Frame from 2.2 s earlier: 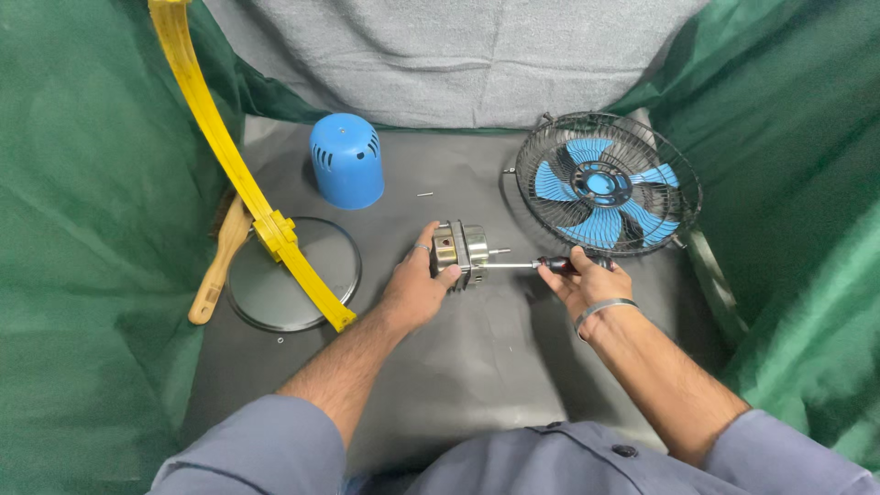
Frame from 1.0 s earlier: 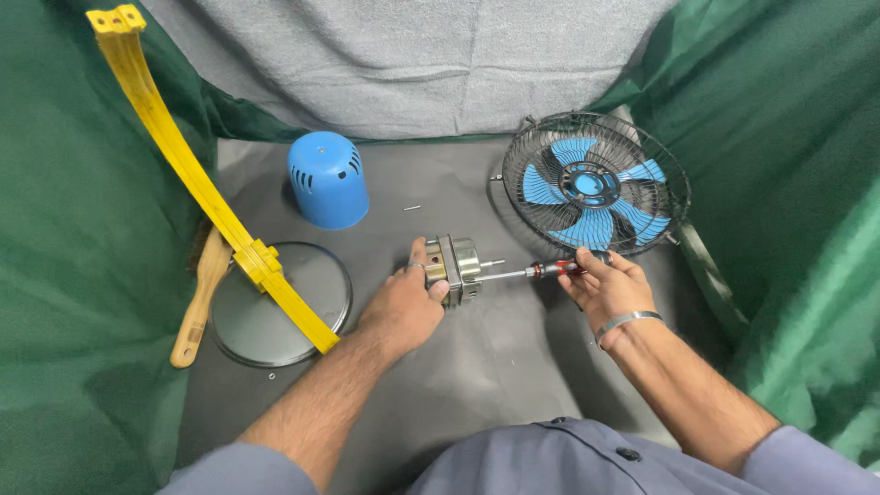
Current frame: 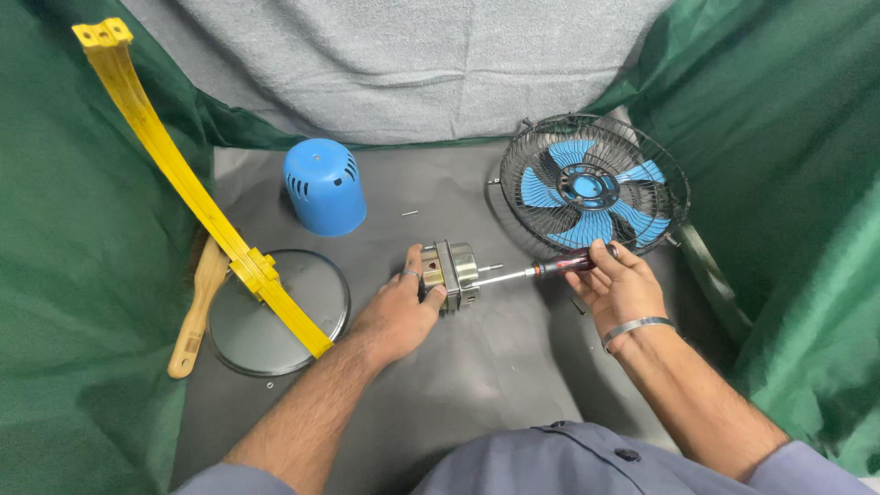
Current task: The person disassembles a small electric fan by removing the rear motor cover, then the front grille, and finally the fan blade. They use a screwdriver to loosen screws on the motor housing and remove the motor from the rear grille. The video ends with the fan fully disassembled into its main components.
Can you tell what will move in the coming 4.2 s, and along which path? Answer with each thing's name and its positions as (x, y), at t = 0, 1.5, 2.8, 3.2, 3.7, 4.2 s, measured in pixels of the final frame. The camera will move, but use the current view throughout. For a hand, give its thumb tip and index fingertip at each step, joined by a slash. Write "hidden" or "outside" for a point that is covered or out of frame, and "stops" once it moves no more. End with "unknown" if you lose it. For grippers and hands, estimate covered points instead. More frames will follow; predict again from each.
right hand: (597, 246)/(597, 246) (601, 236)/(599, 232) (603, 238)/(606, 232) stops

